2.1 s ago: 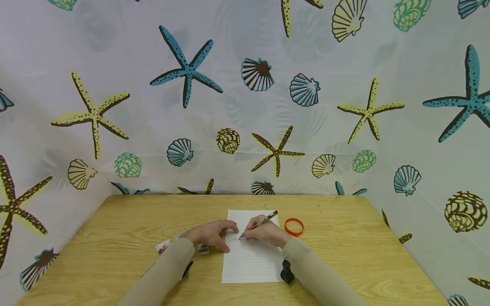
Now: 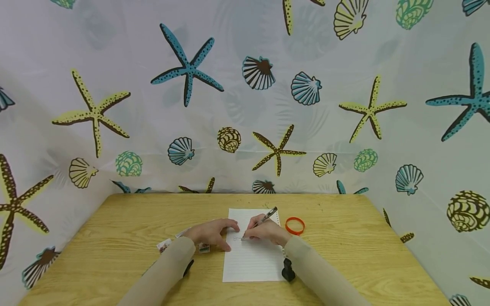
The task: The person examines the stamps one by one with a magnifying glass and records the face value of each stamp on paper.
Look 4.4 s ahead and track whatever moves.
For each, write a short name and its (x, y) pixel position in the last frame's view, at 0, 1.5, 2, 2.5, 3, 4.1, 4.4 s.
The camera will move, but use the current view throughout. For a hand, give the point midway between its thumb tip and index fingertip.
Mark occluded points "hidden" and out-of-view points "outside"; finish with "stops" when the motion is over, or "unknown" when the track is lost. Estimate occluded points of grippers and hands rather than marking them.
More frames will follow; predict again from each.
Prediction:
black pen: (260, 222) (262, 220) (270, 224) (281, 220) (279, 229) (296, 236) (303, 234)
right hand: (234, 226) (235, 223) (239, 223) (248, 219) (257, 213) (271, 213) (278, 212)

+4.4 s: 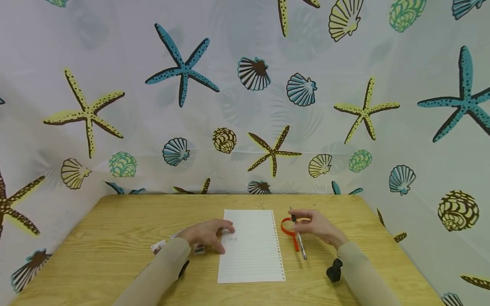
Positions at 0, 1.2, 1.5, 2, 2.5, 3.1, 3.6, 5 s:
black pen: (299, 235) (315, 241) (314, 240) (314, 240) (315, 237) (317, 237) stops
left hand: (220, 232) (220, 233) (220, 233) (220, 233) (219, 232) (220, 233) (219, 233) (198, 218)
right hand: (274, 212) (288, 218) (287, 220) (285, 221) (285, 220) (288, 220) (289, 218) (278, 229)

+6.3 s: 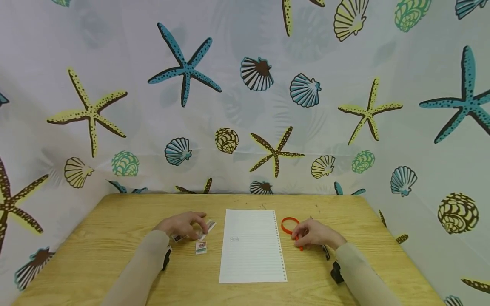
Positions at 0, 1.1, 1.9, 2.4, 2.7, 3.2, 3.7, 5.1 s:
red magnifying glass: (292, 229) (292, 229) (291, 224) (288, 221) (285, 219) (272, 219) (259, 224) (219, 239)
right hand: (276, 233) (276, 231) (275, 228) (272, 224) (270, 223) (260, 223) (248, 229) (217, 242)

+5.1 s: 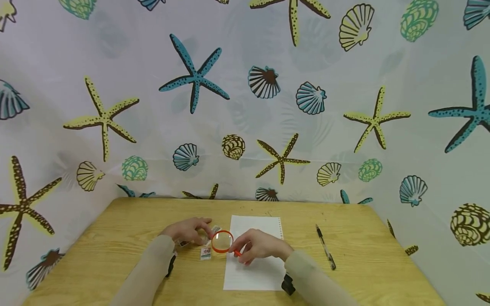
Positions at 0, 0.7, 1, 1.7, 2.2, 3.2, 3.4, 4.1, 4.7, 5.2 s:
red magnifying glass: (225, 244) (214, 247) (212, 247) (212, 247) (212, 248) (219, 246) (223, 242) (247, 231) (257, 230) (271, 230)
left hand: (200, 232) (198, 232) (197, 231) (197, 230) (197, 231) (201, 230) (202, 229) (205, 213) (213, 212) (224, 220)
right hand: (224, 246) (214, 249) (213, 249) (214, 249) (214, 249) (218, 248) (220, 247) (237, 238) (246, 236) (256, 235)

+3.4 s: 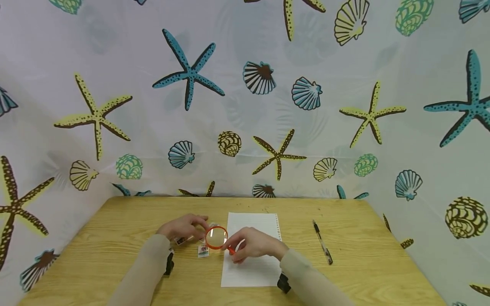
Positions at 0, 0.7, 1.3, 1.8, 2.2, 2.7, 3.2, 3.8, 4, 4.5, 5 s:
red magnifying glass: (220, 240) (244, 228) (254, 227) (268, 226) (278, 226) (289, 228) (294, 230) stops
left hand: (199, 226) (201, 211) (210, 209) (221, 217) (225, 224) (226, 234) stops
right hand: (217, 244) (234, 235) (243, 233) (253, 232) (263, 231) (271, 231) (276, 231) (275, 232) (275, 232) (276, 233) (279, 228)

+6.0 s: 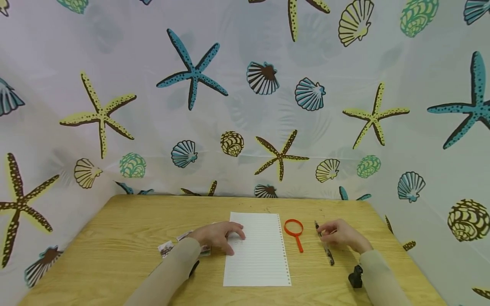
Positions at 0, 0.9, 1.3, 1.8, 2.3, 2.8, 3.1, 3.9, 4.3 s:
black pen: (325, 243) (324, 243) (323, 241) (319, 238) (314, 230) (303, 232) (295, 231) (284, 225) (282, 225)
right hand: (299, 226) (298, 231) (298, 230) (295, 226) (289, 219) (280, 219) (275, 218) (258, 220) (256, 216)

